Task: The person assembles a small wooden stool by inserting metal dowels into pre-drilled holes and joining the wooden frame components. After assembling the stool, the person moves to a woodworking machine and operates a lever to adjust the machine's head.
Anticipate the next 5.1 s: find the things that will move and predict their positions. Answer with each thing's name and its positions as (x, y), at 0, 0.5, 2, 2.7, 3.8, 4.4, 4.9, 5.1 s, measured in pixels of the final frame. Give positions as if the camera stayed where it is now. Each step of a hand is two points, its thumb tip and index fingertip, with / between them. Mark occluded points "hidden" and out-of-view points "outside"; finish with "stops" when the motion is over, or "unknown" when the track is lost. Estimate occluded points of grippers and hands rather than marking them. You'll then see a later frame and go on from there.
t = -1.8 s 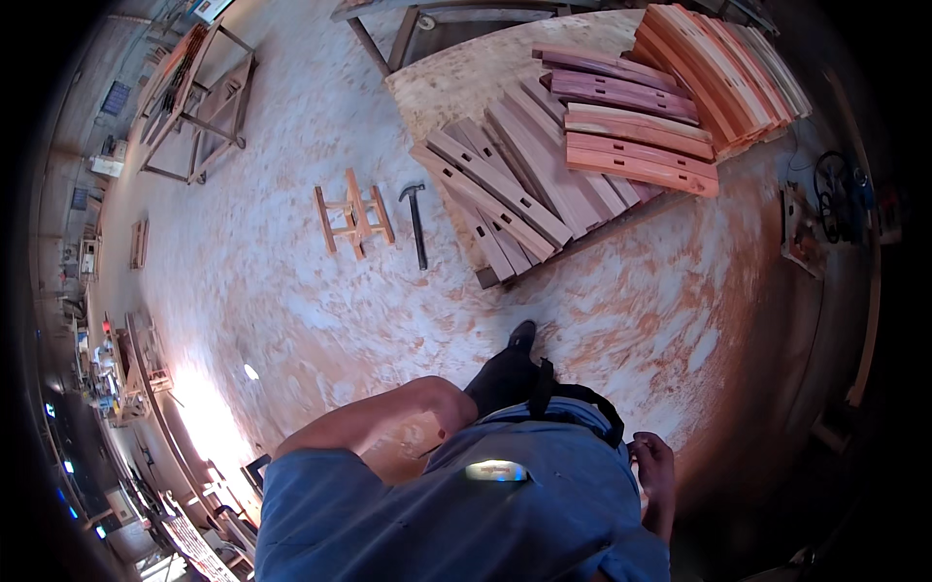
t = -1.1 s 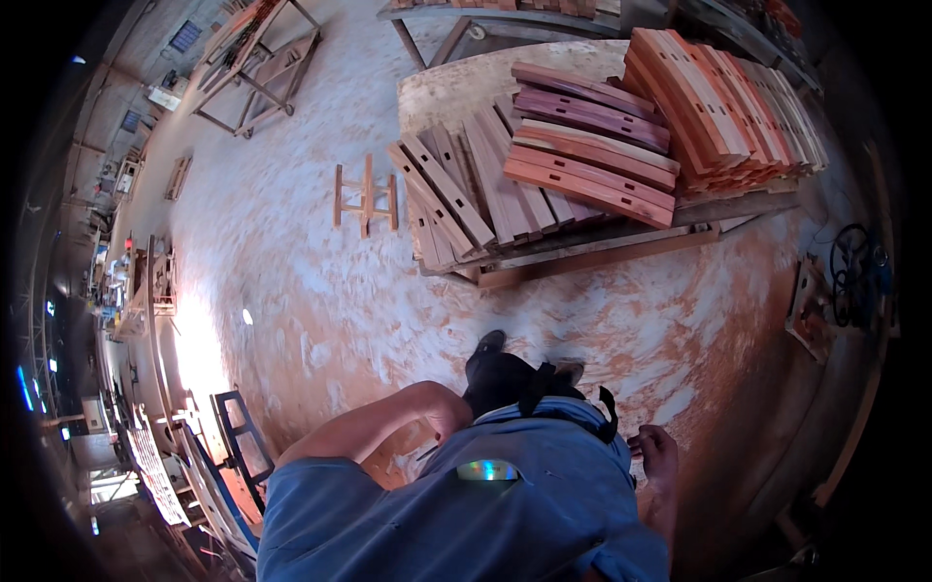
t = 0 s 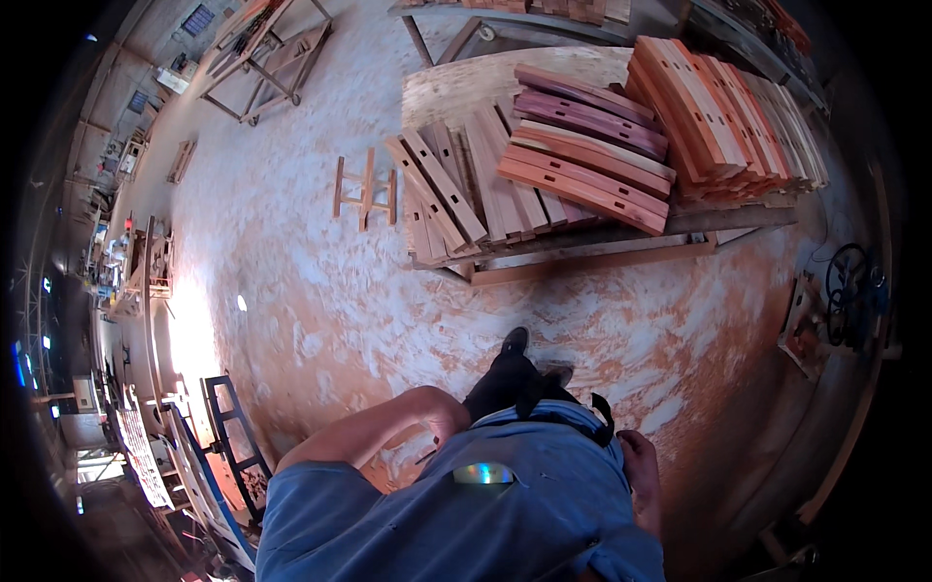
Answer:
left hand: (438, 455)/(450, 447) (428, 436)/(443, 430) (409, 408)/(421, 404) stops
right hand: (620, 439)/(616, 435) (612, 415)/(611, 413) (587, 408)/(586, 407) stops

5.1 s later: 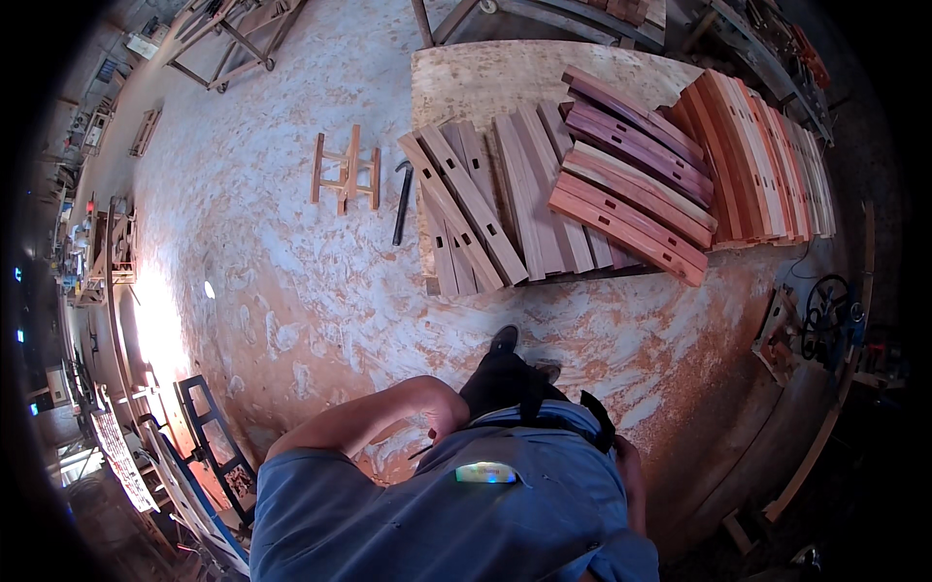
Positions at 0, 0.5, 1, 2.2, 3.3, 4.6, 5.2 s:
left hand: (434, 449)/(441, 439) (433, 450)/(440, 440) (433, 447)/(441, 438) (487, 459)/(488, 447) (724, 406)/(711, 400) (804, 304)/(801, 291) (843, 293)/(843, 289)
right hand: (606, 443)/(600, 440) (606, 445)/(600, 442) (608, 444)/(602, 441) (637, 452)/(631, 450) (680, 477)/(676, 477) (801, 367)/(795, 371) (775, 374)/(771, 374)

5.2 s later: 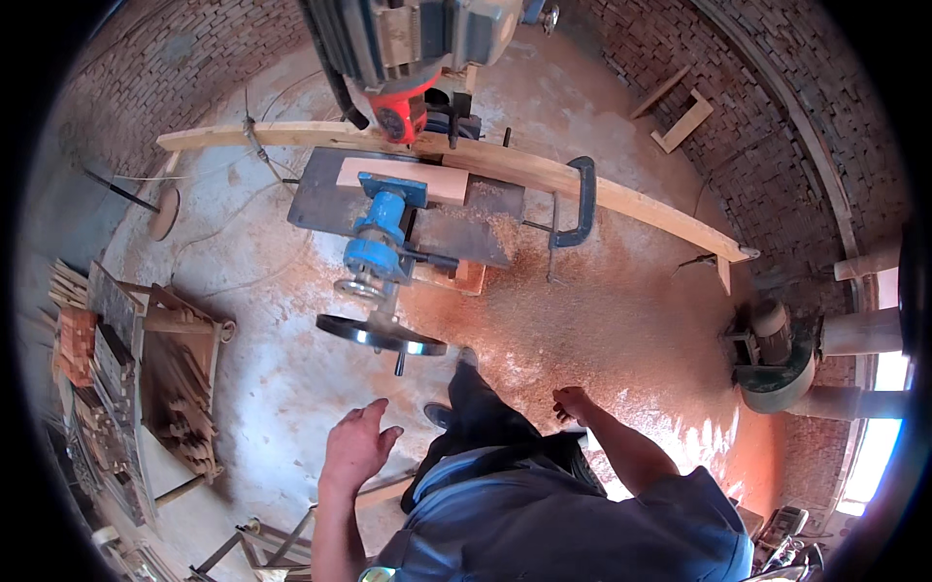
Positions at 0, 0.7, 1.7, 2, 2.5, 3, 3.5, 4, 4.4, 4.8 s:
left hand: (395, 434)/(380, 407) (387, 243)/(365, 208) (386, 246)/(358, 211) (389, 246)/(358, 213) (392, 244)/(360, 211) (393, 242)/(361, 211) (384, 252)/(360, 214) (398, 237)/(373, 210) (272, 164)/(263, 167) (269, 150)/(262, 156)
right hand: (552, 390)/(553, 401) (485, 331)/(481, 341) unknown

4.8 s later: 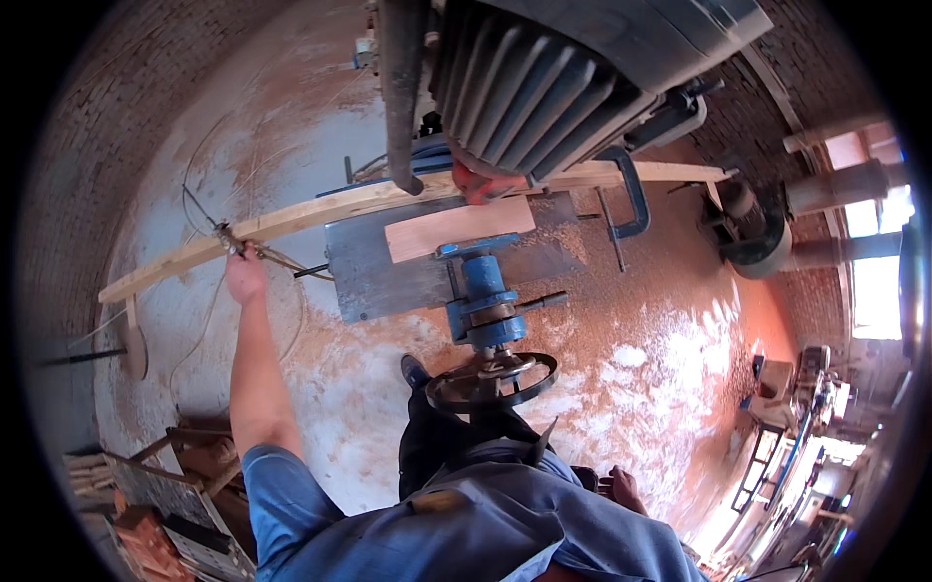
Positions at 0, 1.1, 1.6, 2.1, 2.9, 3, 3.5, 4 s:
metal air blow gun with hose: (229, 239) (423, 371) (538, 348) (315, 342) (177, 238) (191, 238) (195, 250) (195, 250)
left hand: (249, 244)/(241, 253) (394, 376)/(389, 347) (507, 351)/(482, 333) (332, 354)/(315, 340) (183, 235)/(179, 241) (195, 236)/(182, 243) (398, 265)/(390, 215) (406, 261)/(406, 215)
right hand: (616, 465)/(607, 471) (607, 419)/(598, 425) (606, 417)/(596, 421) (587, 434)/(577, 438) (580, 471)/(572, 473) (577, 476)/(569, 477) (562, 473)/(554, 472) (549, 491)/(541, 492)

